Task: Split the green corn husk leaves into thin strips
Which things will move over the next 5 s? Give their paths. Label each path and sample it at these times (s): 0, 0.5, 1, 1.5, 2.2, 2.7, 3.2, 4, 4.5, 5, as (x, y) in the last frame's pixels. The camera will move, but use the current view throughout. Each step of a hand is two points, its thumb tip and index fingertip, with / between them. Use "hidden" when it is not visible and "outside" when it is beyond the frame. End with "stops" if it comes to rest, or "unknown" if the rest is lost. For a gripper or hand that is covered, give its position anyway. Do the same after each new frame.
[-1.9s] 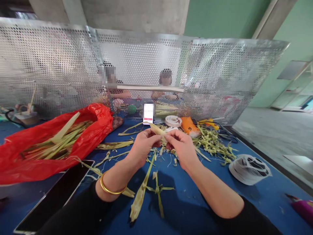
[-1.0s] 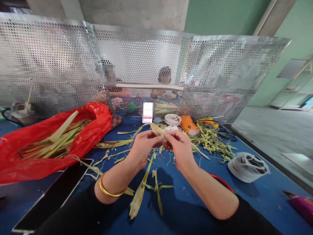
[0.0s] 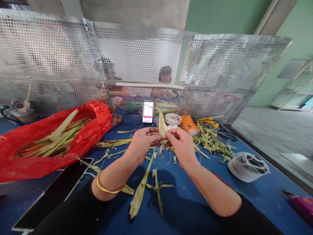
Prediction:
left hand: (165, 137)/(161, 132) (164, 136)/(166, 131) (162, 135)/(164, 132) (164, 138)/(165, 136) (168, 136)/(167, 135) (171, 136)/(170, 135) (170, 139)/(168, 138) (167, 138)/(165, 137) (168, 138)/(167, 140) (172, 138)/(172, 141)
right hand: (166, 133)/(166, 135) (167, 135)/(164, 129) (165, 136)/(159, 134) (169, 139)/(163, 139) (169, 137)/(167, 139) (169, 138)/(173, 130) (170, 136)/(172, 133) (167, 139)/(163, 141) (169, 137)/(167, 141) (169, 138)/(172, 130)

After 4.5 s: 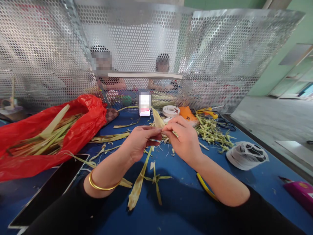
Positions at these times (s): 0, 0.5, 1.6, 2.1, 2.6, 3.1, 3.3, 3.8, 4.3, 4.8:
right hand: (166, 129)/(163, 134) (166, 131)/(169, 122) (165, 130)/(166, 126) (166, 130)/(166, 125) (166, 128)/(166, 129) (167, 128)/(164, 132) (167, 128)/(166, 131) (168, 128)/(170, 128) (166, 129)/(163, 128) (167, 129)/(161, 130)

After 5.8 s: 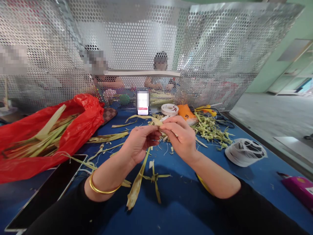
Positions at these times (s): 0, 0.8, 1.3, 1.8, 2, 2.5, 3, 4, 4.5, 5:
pale green corn husk piece: (157, 122) (164, 122) (160, 121) (161, 119) (160, 121) (160, 124) (158, 121) (163, 122) (159, 122) (158, 124)
right hand: (166, 128)/(161, 130) (166, 125)/(168, 125) (166, 126)/(165, 125) (165, 127)/(163, 128) (165, 128)/(162, 130) (165, 127)/(164, 132) (163, 127)/(161, 128) (164, 127)/(166, 128) (164, 128)/(161, 129) (162, 128)/(161, 130)

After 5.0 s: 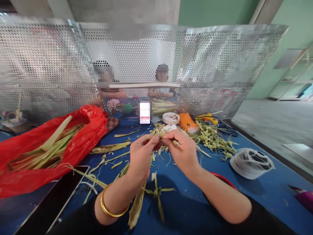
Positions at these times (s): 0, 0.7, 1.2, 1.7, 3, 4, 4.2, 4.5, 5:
left hand: (160, 137)/(159, 139) (163, 137)/(161, 140) (162, 138)/(161, 138) (165, 140)/(164, 138) (161, 138)/(162, 140) (162, 138)/(160, 140) (163, 138)/(161, 140) (162, 137)/(160, 140) (165, 141)/(168, 137)
right hand: (165, 139)/(164, 141) (166, 137)/(167, 139) (165, 139)/(162, 141) (167, 137)/(170, 135) (167, 138)/(162, 141) stops

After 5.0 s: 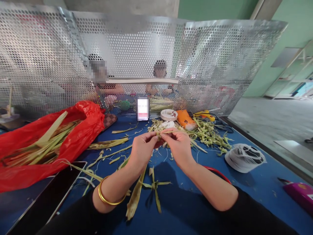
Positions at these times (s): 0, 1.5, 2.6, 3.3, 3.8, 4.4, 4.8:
pale green corn husk piece: (159, 134) (157, 138) (160, 143) (164, 147) (167, 145) (168, 142) (169, 146)
scissors with yellow and red handles: (209, 169) (200, 172) (190, 164) (191, 166) (191, 168) (199, 166) (200, 169)
left hand: (162, 137)/(165, 133) (161, 136)/(160, 138) (165, 142)/(164, 142) (170, 144)/(169, 145) (169, 144)/(169, 146) (168, 143)/(168, 142) (173, 149)/(172, 150)
right hand: (162, 134)/(161, 135) (216, 183)/(200, 166) (187, 178)/(186, 156) (188, 178)/(186, 158) (188, 176)/(185, 159) (195, 177)/(191, 156) (195, 182)/(188, 160)

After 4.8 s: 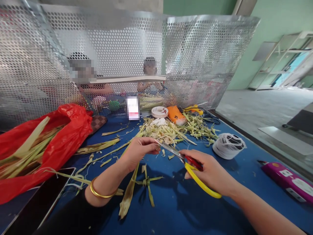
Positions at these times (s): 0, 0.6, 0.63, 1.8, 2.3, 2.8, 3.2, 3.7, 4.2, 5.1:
pale green corn husk piece: (158, 143) (157, 142) (157, 141) hidden hidden hidden (197, 140) (194, 145) (183, 144) hidden
scissors with yellow and red handles: (185, 161) (186, 156) (186, 155) (191, 159) (244, 194) (247, 178) (229, 160) (224, 159) (216, 172) (211, 189)
left hand: (161, 146)/(161, 146) (159, 143)/(159, 142) (159, 142)/(158, 142) (197, 136)/(196, 137) (212, 140)/(209, 140) unknown
right hand: (184, 174)/(178, 155) (188, 162)/(181, 150) (189, 162)/(182, 149) (205, 170)/(191, 154) (258, 219)/(234, 186) (254, 175)/(245, 188) (225, 151)/(222, 163) (213, 155)/(219, 165) (204, 164)/(200, 159) (154, 171)/(149, 164)

